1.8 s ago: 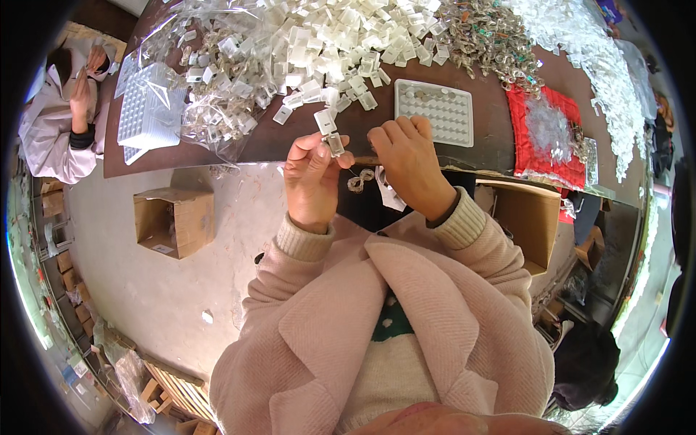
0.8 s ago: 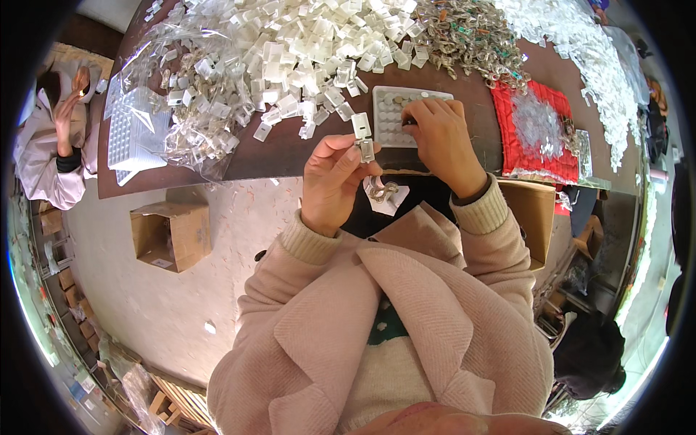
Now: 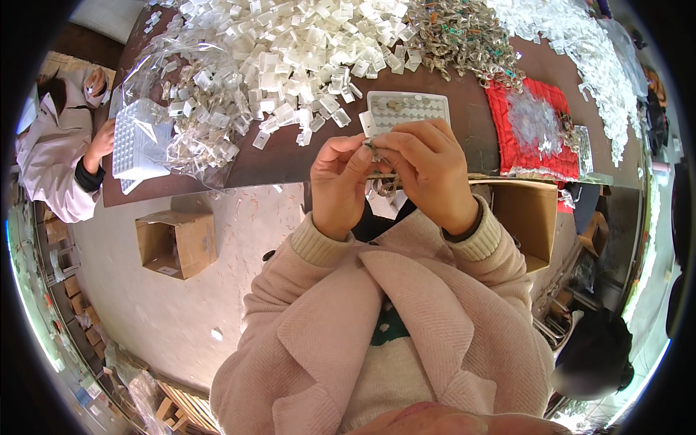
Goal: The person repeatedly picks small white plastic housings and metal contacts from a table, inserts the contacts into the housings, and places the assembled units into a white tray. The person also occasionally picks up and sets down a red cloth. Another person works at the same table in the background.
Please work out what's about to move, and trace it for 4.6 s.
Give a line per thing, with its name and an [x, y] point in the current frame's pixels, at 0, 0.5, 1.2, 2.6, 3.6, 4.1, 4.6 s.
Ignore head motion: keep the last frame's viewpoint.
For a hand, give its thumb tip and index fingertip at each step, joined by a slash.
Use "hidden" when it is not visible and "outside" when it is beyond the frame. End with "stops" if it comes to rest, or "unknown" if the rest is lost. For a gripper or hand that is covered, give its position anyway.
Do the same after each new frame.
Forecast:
white hinged plastic light housing: [371, 141] [369, 139] [355, 130] [360, 150] [362, 166] [399, 168] [403, 171]
silver button battery: [371, 144] [369, 143] [358, 137] hidden hidden hidden hidden
left hand: [359, 151]/[360, 138] [358, 149]/[361, 136] [343, 140]/[343, 130] [344, 153]/[352, 146] [338, 167]/[365, 150] [383, 156]/[394, 162] [388, 159]/[398, 165]
right hand: [392, 150]/[385, 141] [390, 150]/[383, 138] [387, 100]/[381, 88] [375, 173]/[371, 153] [383, 189]/[379, 173] [522, 151]/[525, 146] [523, 149]/[526, 146]

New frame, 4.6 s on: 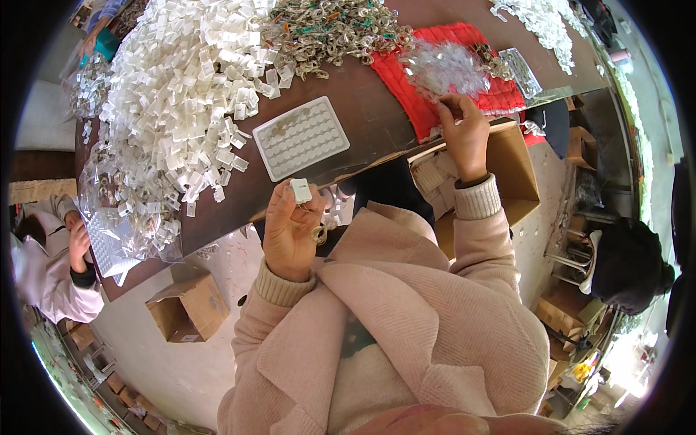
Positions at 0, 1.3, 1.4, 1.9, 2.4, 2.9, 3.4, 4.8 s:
white hinged plastic light housing: [301, 190] [315, 193] [307, 195] [299, 197] [255, 202] hidden hidden hidden
white hinged plastic light housing: hidden hidden hidden hidden hidden [238, 181] [256, 180] [282, 174]
small metal LED insert: hidden hidden hidden hidden hidden hidden [305, 66] [332, 131]
clear plastic pull tab: [437, 100] [332, 182] [313, 190] [304, 192] hidden hidden hidden hidden
left hand: [282, 186]/[294, 187] [297, 198]/[300, 181] [293, 201]/[295, 182] [285, 201]/[288, 186] [245, 206]/[247, 191] [242, 199]/[240, 188] [250, 190]/[252, 180] [283, 193]/[285, 174]
right hand: [441, 104]/[443, 99] [342, 168]/[338, 161] [317, 187]/[312, 180] [310, 193]/[303, 183] [273, 177]/[267, 172] [259, 185]/[256, 181] [320, 69]/[307, 57] [347, 129]/[337, 126]

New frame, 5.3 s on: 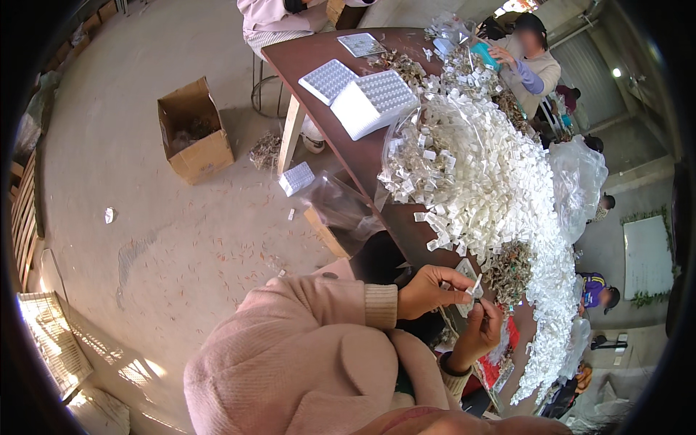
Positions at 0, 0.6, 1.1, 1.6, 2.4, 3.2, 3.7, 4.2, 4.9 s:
white hinged plastic light housing: [476, 289] [470, 293] [468, 291] [462, 277] [456, 273] [444, 268] [445, 267] [446, 268] [454, 274]
small metal LED insert: [478, 301] [471, 302] [467, 300] [458, 285] [455, 282] [444, 282] [441, 277] [442, 277] [448, 285]
left hand: [467, 297]/[471, 287] [462, 301]/[466, 292] [459, 300]/[464, 290] [456, 288]/[458, 278] [450, 282]/[449, 272] [437, 270]/[437, 265] [439, 269]/[439, 265] [439, 268]/[443, 265] [445, 277]/[449, 271]
right hand: [476, 307]/[479, 302] [471, 306]/[471, 304] [466, 303]/[466, 301] [454, 295]/[460, 288] [453, 287]/[461, 281] [444, 287]/[456, 283] [474, 294]/[479, 288] [472, 285]/[474, 280] [461, 291]/[467, 282]

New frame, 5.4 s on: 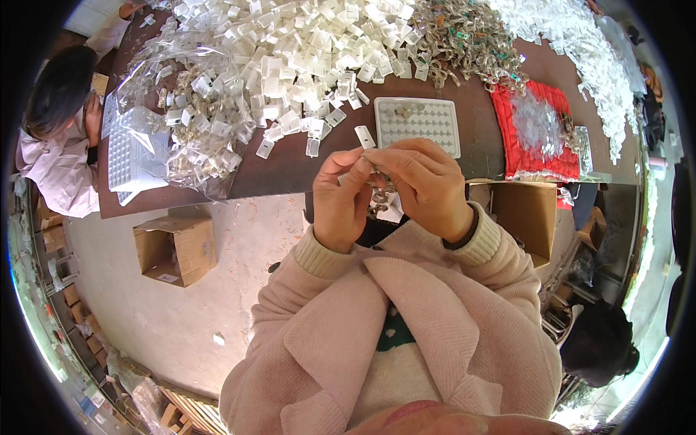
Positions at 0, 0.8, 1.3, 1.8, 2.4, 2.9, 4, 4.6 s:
white hinged plastic light housing: [369, 146] [366, 141] [368, 145] [364, 172] [373, 189] [368, 185] [412, 184] [399, 177]
small metal LED insert: [376, 174] hidden hidden [363, 193] hidden hidden hidden hidden
left hand: [359, 162]/[359, 151] [358, 157]/[359, 147] [359, 157]/[360, 151] [346, 178]/[356, 169] [351, 181]/[365, 171] [347, 180]/[370, 165] [401, 175]/[407, 170] [391, 171]/[397, 164]
right hand: [389, 167]/[378, 155] [388, 145]/[383, 138] [379, 170]/[368, 154] [371, 158]/[366, 148] [382, 202]/[381, 190] [391, 203]/[391, 196] [521, 150]/[523, 143] [510, 146]/[514, 143]

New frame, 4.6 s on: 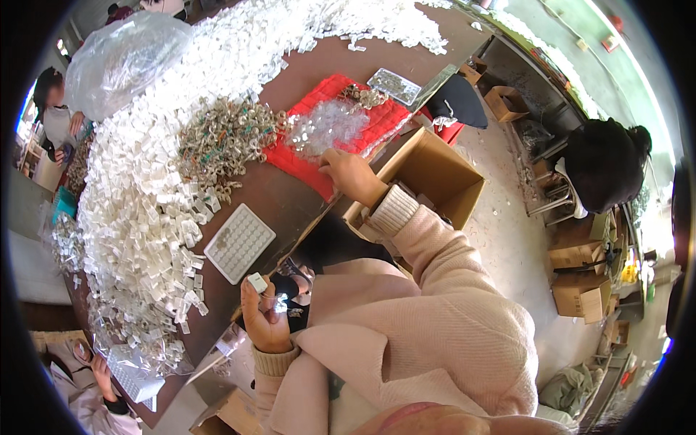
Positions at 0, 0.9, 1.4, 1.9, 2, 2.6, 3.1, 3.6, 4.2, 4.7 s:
white hinged plastic light housing: [257, 283] [282, 275] [269, 292] [255, 299] [256, 300] [255, 298] [223, 324] [223, 338] hidden hidden
white hinged plastic light housing: hidden hidden hidden hidden hidden hidden hidden [205, 320] [215, 301] [213, 288]
small metal LED insert: hidden hidden hidden hidden hidden hidden hidden hidden [215, 184] [220, 242]
clear plastic pull tab: [321, 165] hidden hidden [255, 292] [256, 295] [255, 292] hidden hidden hidden hidden
left hand: [246, 285]/[250, 275] [282, 294]/[267, 282] [259, 298]/[266, 286] [247, 306]/[245, 293] [246, 306]/[246, 292] [248, 304]/[246, 296] [212, 328]/[216, 316] [207, 331]/[214, 323] [215, 312]/[216, 298] [221, 298]/[211, 291]

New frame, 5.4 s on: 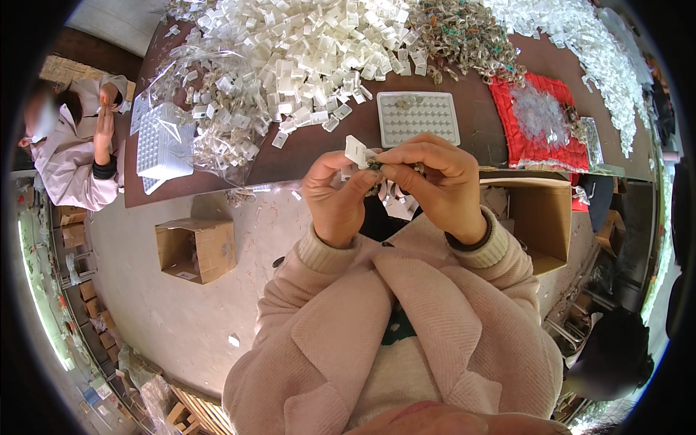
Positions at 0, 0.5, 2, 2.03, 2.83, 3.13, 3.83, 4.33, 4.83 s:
white hinged plastic light housing: [360, 156] [359, 146] [368, 139] [366, 138] [372, 133] [363, 136] [365, 139] [365, 137] [379, 141]
small metal LED insert: [375, 165] [376, 163] [375, 154] [373, 153] [375, 150] [370, 152] [370, 154] [371, 156] [382, 153]
left hand: [369, 174]/[353, 158] [364, 170]/[350, 155] [361, 154]/[359, 145] [359, 153]/[357, 145] [365, 146]/[364, 137] [356, 154]/[356, 146] [358, 152]/[358, 145] [359, 154]/[360, 148] [371, 150]/[371, 143]
right hand: [389, 172]/[384, 156] [384, 171]/[387, 155] [410, 106]/[411, 98] [408, 106]/[410, 98] [377, 143]/[371, 138] [383, 142]/[370, 134] [382, 156]/[371, 133] [385, 161]/[369, 132] [390, 148]/[385, 121]

